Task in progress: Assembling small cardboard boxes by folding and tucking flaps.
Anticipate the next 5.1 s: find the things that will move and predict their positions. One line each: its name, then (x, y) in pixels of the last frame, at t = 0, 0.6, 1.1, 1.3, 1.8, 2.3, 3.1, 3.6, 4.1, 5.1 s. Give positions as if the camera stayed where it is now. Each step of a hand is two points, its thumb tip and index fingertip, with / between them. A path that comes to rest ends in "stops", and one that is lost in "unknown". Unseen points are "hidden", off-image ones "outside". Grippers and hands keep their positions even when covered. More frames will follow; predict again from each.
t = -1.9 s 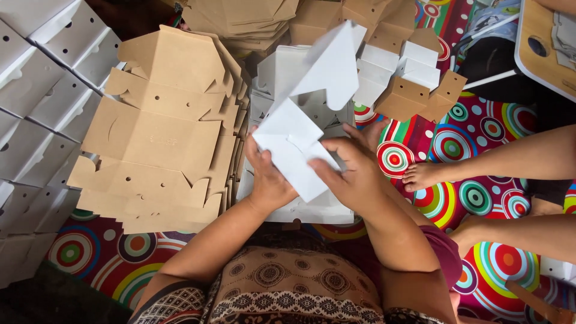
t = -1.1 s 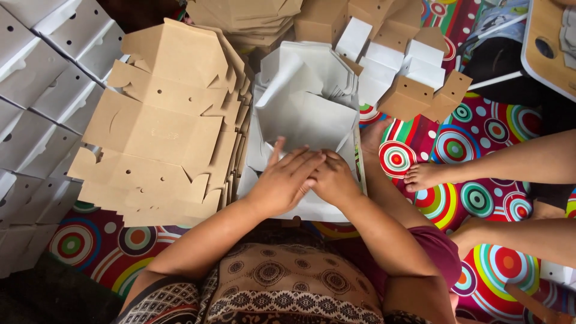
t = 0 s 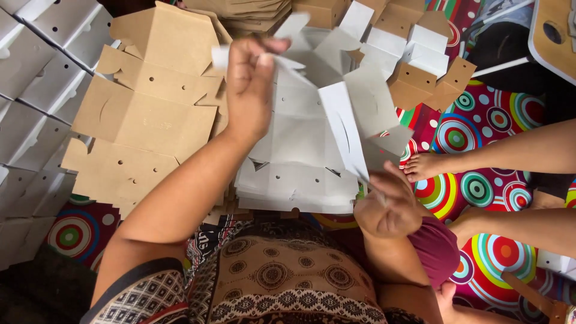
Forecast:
white cardboard box: (347, 103) (293, 105) (308, 118) (297, 123) (303, 137) (317, 114) (302, 93) stops
brown cardboard box: (356, 51) (356, 51) (356, 51) (356, 51) (356, 51) (356, 51) (350, 50) (405, 95) (298, 148) (304, 148)
left hand: (268, 61)/(262, 54) (254, 67)/(255, 61) (303, 142)/(295, 116) (285, 154)/(289, 119) (247, 96)/(240, 58) (279, 105)/(280, 64) (310, 177)/(314, 136) (311, 152)/(310, 114) (291, 161)/(269, 104) (278, 142)/(272, 110)
right hand: (375, 199)/(380, 196) (247, 201)/(239, 189) (333, 142)/(342, 120) (344, 169)/(353, 152) (352, 182)/(351, 173) (347, 178)/(348, 172) (352, 76)/(363, 48) (439, 111)/(430, 91) (325, 169)/(338, 123) (372, 130)/(379, 122)

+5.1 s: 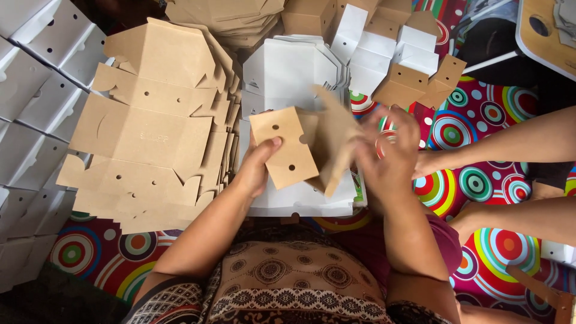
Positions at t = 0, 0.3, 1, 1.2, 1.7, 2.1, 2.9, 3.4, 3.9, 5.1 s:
brown cardboard box: (301, 146) (290, 129) (289, 121) (293, 123) (298, 127) (306, 133) (312, 100) (291, 125) (295, 133) (220, 104)
left hand: (277, 143)/(269, 114) (271, 137)/(269, 119) (241, 133)/(253, 124) (255, 138)/(263, 128) (265, 149)/(271, 137) (269, 149)/(280, 143) (321, 191)/(270, 146) (293, 139)/(292, 137) (306, 137)/(301, 136) (127, 41)/(120, 37)
right hand: (366, 126)/(371, 118) (343, 132)/(347, 129) (332, 154)/(337, 156) (317, 164)/(322, 152) (310, 161)/(317, 156) (308, 167)/(317, 147) (316, 149)/(307, 134) (320, 141)/(315, 141) (319, 157)/(318, 148) (212, 167)/(205, 156)

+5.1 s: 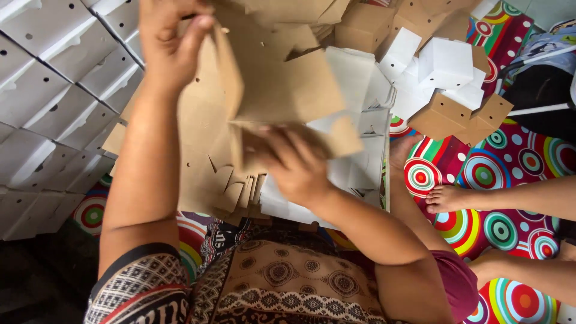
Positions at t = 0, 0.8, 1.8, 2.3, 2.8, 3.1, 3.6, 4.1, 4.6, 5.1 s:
brown cardboard box: (275, 95) (192, 109) (203, 88) (191, 106) stops
white cardboard box: (399, 54) (399, 54) (414, 50) (412, 64) (310, 131) (315, 144) (332, 148) (322, 146) (343, 152) (346, 138)
left hand: (210, 18)/(206, 14) (180, 122)/(179, 84) (235, 168)/(230, 123) (295, 151)/(271, 72) (282, 149)/(307, 133) (294, 165)/(314, 152) (286, 152)/(308, 145) (295, 169)/(308, 143) (289, 155)/(308, 154) (284, 149)/(314, 164)
right hand: (260, 154)/(255, 142) (346, 132)/(346, 117) (396, 62)/(408, 51) (373, 120)/(406, 103) (334, 169)/(331, 155) (360, 161)/(353, 154) (391, 159)/(405, 140) (352, 174)/(353, 154) (414, 149)/(430, 145) (379, 161)/(379, 163)

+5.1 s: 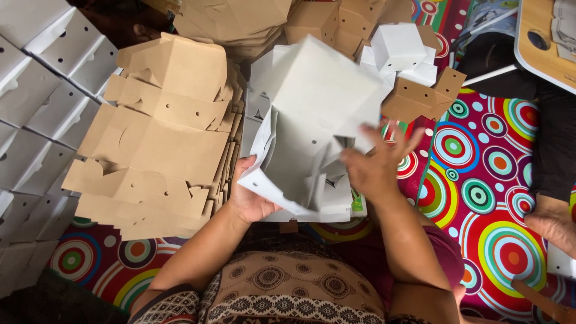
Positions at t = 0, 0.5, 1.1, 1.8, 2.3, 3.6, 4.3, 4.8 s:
white cardboard box: (306, 135) (269, 115) (305, 122) (316, 127) (305, 118) (357, 115) (294, 123) (292, 123)
left hand: (252, 157)/(285, 165) (232, 146)/(266, 143) (295, 178)/(295, 159) (291, 155)/(291, 151) (273, 147)/(277, 150) (229, 36)/(222, 26) (274, 95)/(275, 76) (288, 103)/(290, 83)
right hand: (342, 151)/(343, 153) (337, 155)/(338, 153) (300, 150)/(298, 154) (316, 156)/(315, 160) (341, 153)/(342, 154) (350, 191)/(357, 189) (263, 193)/(255, 181) (403, 187)/(444, 176)

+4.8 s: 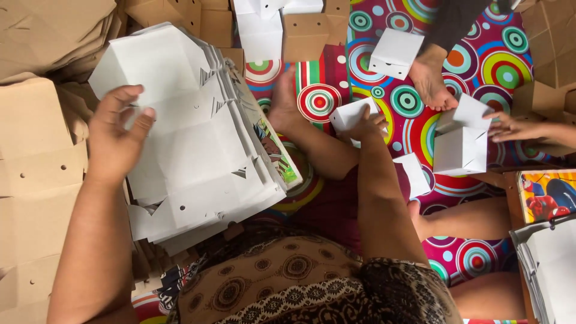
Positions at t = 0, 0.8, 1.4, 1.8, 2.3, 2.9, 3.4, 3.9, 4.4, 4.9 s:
white cardboard box: (176, 131) (159, 111) stops
white cardboard box: (356, 119) (251, 156) (207, 169) (228, 174) (217, 160) (218, 161) (215, 145) (179, 143) (177, 168) (187, 132)
left hand: (150, 114)/(139, 91) (251, 211)/(204, 122) (189, 186)/(223, 167) (231, 185)/(225, 161) (194, 185)/(230, 167) (187, 186)/(224, 169) (170, 188)/(234, 175) (150, 195)/(210, 170) (205, 190)/(204, 168) (216, 178)/(209, 159)
right hand: (338, 132)/(371, 104) (309, 147)/(265, 111) (250, 193)/(240, 175) (272, 173)/(264, 167) (271, 167)/(277, 134) (293, 118)/(318, 94) (277, 130)/(271, 135) (269, 168)/(271, 166) (200, 189)/(202, 192) (233, 166)/(230, 165)

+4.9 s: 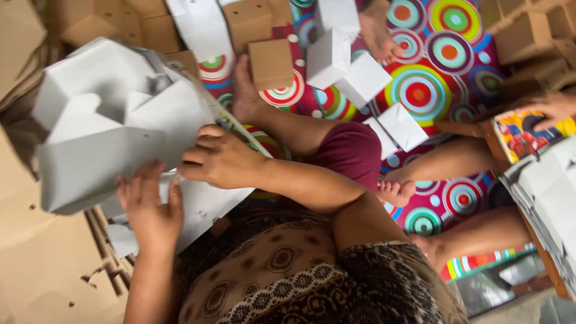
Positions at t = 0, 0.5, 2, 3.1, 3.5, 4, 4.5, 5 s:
white cardboard box: (126, 144) (126, 143) (153, 155) (227, 157) (388, 105) outside hidden hidden
stack of flat white box blanks: (157, 153) (157, 153) (160, 158) (229, 162) (401, 108) outside (548, 142) hidden
left hand: (178, 182)/(163, 165) (157, 180)/(162, 178) (118, 194)/(74, 183) (188, 201)/(171, 184) (316, 130)/(322, 65) (300, 120)/(302, 81) (271, 190)/(267, 162) (56, 263)/outside
right hand: (190, 166)/(187, 166) (198, 160)/(202, 157) (215, 143)/(217, 137) (286, 177)/(273, 168) (406, 177)/(404, 158) outside (492, 133)/(496, 134) (251, 190)/(244, 177)

